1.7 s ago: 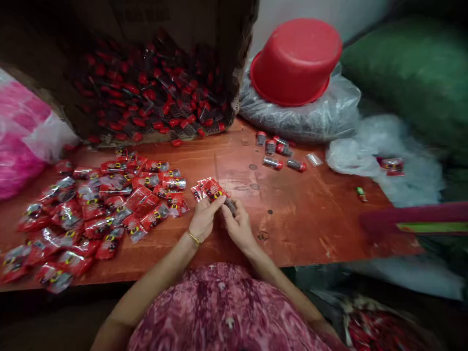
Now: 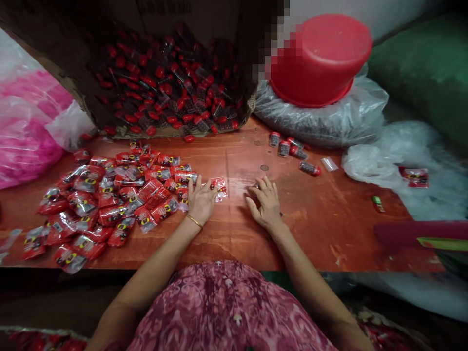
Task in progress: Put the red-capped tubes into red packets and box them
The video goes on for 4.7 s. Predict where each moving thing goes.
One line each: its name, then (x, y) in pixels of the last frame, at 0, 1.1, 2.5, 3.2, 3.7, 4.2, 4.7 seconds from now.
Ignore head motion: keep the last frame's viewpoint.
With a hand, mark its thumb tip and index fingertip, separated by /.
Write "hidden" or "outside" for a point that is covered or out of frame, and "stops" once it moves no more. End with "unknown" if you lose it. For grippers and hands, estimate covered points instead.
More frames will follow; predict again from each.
red printed packet: (217, 185) (224, 182) (219, 190) (227, 196) (224, 194) (228, 197) (227, 184)
red-capped tube: (258, 186) (264, 184) (250, 206) (247, 199) (249, 213) (242, 211) (239, 203)
left hand: (217, 193)/(221, 191) (227, 185)/(220, 194) (227, 190)/(225, 196) (235, 198)/(231, 205) (227, 193)/(224, 199) (231, 197)/(230, 201) (234, 197)/(233, 200)
right hand: (247, 198)/(247, 192) (252, 183)/(255, 192) (250, 211)/(247, 211) (240, 203)/(240, 199) (251, 216)/(247, 217) (240, 217)/(240, 220) (240, 203)/(236, 206)

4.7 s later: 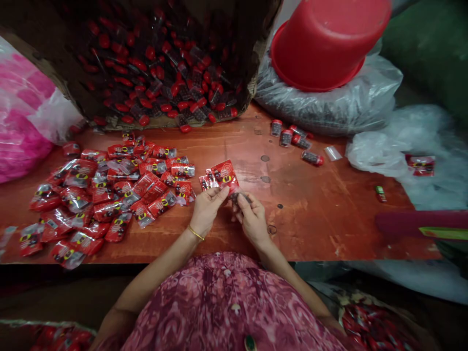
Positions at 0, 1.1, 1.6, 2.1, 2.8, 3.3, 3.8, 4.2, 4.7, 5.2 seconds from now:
red printed packet: (225, 176) (216, 180) hidden hidden (85, 178) stops
red-capped tube: (238, 197) (225, 189) hidden hidden hidden hidden hidden hidden hidden hidden
red printed packet: hidden hidden hidden hidden (215, 177) (225, 176) (225, 184) (220, 182) (222, 187) (224, 188)
red-capped tube: (286, 137) (286, 137) (286, 137) (269, 145) (259, 176) (260, 180) (260, 180) (258, 191) (241, 211) (241, 208)
red-capped tube: (312, 158) (312, 158) (308, 160) (305, 161) (294, 180) stops
red-capped tube: (298, 132) (298, 132) (298, 132) (276, 138) (261, 163) stops
right hand: (239, 196)/(235, 198) (222, 195)/(232, 195) (298, 141)/(311, 138) (262, 147)/(272, 134) (241, 192)/(239, 186) (230, 182)/(228, 192) (243, 185)/(237, 193) (257, 196)/(252, 190) (243, 211)/(238, 213) (241, 209)/(236, 211)

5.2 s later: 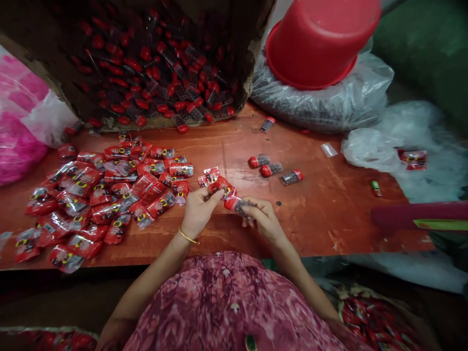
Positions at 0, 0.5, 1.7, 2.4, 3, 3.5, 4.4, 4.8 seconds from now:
red printed packet: (222, 187) (218, 188) (215, 191) (216, 191) (216, 189) (216, 187) (206, 188) (205, 185)
red-capped tube: (240, 206) (237, 203) (237, 211) (236, 209) (237, 205) (235, 202) (226, 202) (223, 199)
left hand: (226, 191)/(226, 191) (225, 188)/(226, 191) (221, 190)/(221, 196) (219, 191)/(220, 198) (225, 194)/(223, 194) (229, 197)/(224, 195) (223, 188)/(222, 192) (217, 185)/(222, 195)
right hand: (240, 207)/(235, 210) (239, 206)/(234, 207) (238, 215)/(234, 215) (237, 214)/(231, 213) (236, 211)/(231, 207) (232, 206)/(230, 201) (224, 204)/(223, 202) (224, 201)/(222, 199)

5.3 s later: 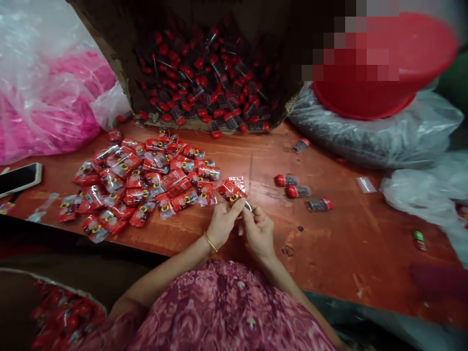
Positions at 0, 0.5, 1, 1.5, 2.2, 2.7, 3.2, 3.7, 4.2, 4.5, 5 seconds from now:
red printed packet: hidden hidden hidden hidden (239, 183) (246, 185) (246, 191) (242, 187) (241, 188) (242, 188) (246, 193)
red-capped tube: (298, 192) (298, 192) (298, 192) (300, 191) (278, 189) (278, 190) (278, 190) (273, 192) (274, 197) (274, 204) (265, 216)
left hand: (245, 199)/(247, 208) (252, 200)/(245, 204) (249, 205)/(248, 207) (133, 157)/(159, 159) (241, 188)/(242, 185) (250, 189)/(246, 194) (253, 191)/(246, 193) (247, 186)/(241, 193) (245, 188)/(241, 194) (247, 188)/(241, 194) (251, 192)/(245, 202)
right hand: (244, 207)/(241, 209) (245, 208)/(242, 206) (237, 211)/(245, 213) (288, 187)/(295, 183) (259, 196)/(256, 192) (255, 192)/(251, 200) (254, 196)/(246, 201) (272, 195)/(274, 184) (270, 199)/(278, 194) (273, 208)/(269, 201) (260, 220)/(257, 216)

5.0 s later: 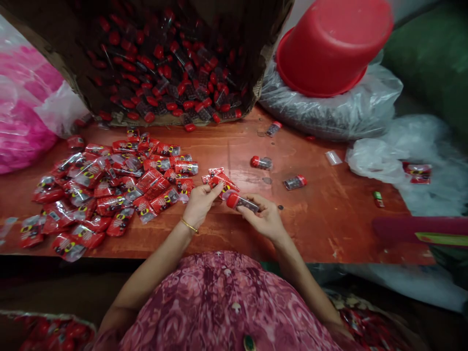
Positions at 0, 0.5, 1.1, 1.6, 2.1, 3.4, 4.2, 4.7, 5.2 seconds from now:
red printed packet: (222, 183) (220, 186) (224, 186) (222, 183) (213, 185) hidden hidden hidden hidden
red-capped tube: (242, 203) (243, 208) (245, 200) (237, 195) (226, 194) hidden hidden hidden hidden
red-capped tube: (295, 182) (295, 182) (295, 182) (295, 182) (295, 182) (295, 182) (295, 182) (251, 181) (250, 181)
left hand: (226, 182)/(223, 193) (227, 182)/(225, 193) (238, 194)/(233, 191) (234, 189)/(230, 188) (222, 190)/(222, 193) (220, 179)/(220, 171) (222, 176)/(226, 191) (225, 176)/(219, 187) (219, 175)/(215, 185)
right hand: (238, 207)/(237, 204) (237, 210)/(238, 207) (239, 202)/(237, 198) (235, 198)/(233, 196) (220, 196)/(230, 198) (226, 178)/(225, 181) (240, 178)/(238, 188) (241, 182)/(254, 181) (249, 186)/(253, 179)

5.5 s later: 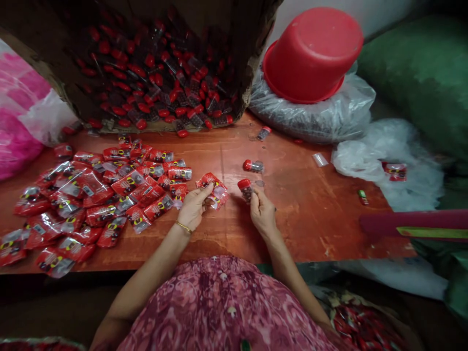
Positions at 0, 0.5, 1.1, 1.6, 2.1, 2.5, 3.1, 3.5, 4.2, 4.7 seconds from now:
red printed packet: (214, 187) (216, 189) (220, 191) (222, 189) (220, 186) (209, 190) (209, 188) (214, 185) (208, 182) (177, 176)
red-capped tube: (246, 190) (241, 206) (238, 211) (237, 206) (233, 199) (227, 201) (222, 198) (225, 200) (214, 195) (185, 182)
left hand: (217, 183)/(214, 191) (221, 185)/(217, 196) (223, 188)/(221, 198) (231, 196)/(226, 191) (225, 191)/(228, 197) (225, 191)/(226, 195) (226, 191)/(228, 198) (231, 194)/(227, 196) (215, 186)/(219, 197) (182, 178)/(187, 183)
right hand: (253, 194)/(246, 189) (246, 205)/(241, 204) (239, 209)/(234, 211) (240, 204)/(234, 204) (235, 203)/(229, 198) (227, 203)/(222, 200) (225, 203)/(220, 201) (222, 203)/(219, 199) (218, 202)/(217, 200) (217, 183)/(221, 182)

